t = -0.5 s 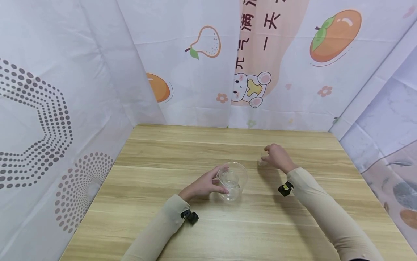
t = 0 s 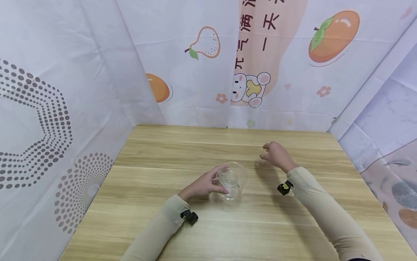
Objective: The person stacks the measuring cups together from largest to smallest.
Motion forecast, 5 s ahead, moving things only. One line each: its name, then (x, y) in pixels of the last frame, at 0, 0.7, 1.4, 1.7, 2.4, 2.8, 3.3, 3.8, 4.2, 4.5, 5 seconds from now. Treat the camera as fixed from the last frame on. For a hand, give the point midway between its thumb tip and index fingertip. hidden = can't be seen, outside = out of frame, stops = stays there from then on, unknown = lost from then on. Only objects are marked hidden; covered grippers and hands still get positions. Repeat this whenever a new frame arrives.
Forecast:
small clear measuring cup: (264, 156) (263, 153) (262, 148) (260, 148) (256, 147) (252, 149) (248, 149) (242, 155) (239, 158) (237, 160) (235, 166)
right hand: (262, 153) (260, 150) (259, 145) (257, 145) (253, 145) (249, 146) (245, 149) (239, 154) (235, 158) (234, 160) (231, 164)

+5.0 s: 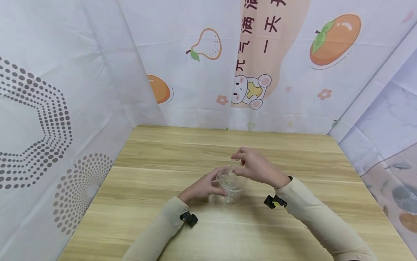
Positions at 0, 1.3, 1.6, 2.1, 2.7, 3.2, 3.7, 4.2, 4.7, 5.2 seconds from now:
small clear measuring cup: (235, 167) (231, 176) (230, 178) (229, 181) (228, 183) (227, 183) (227, 184) (227, 184) (229, 186) (230, 188)
right hand: (232, 166) (226, 176) (226, 179) (225, 182) (224, 183) (224, 183) (223, 182) (223, 183) (221, 181) (222, 177)

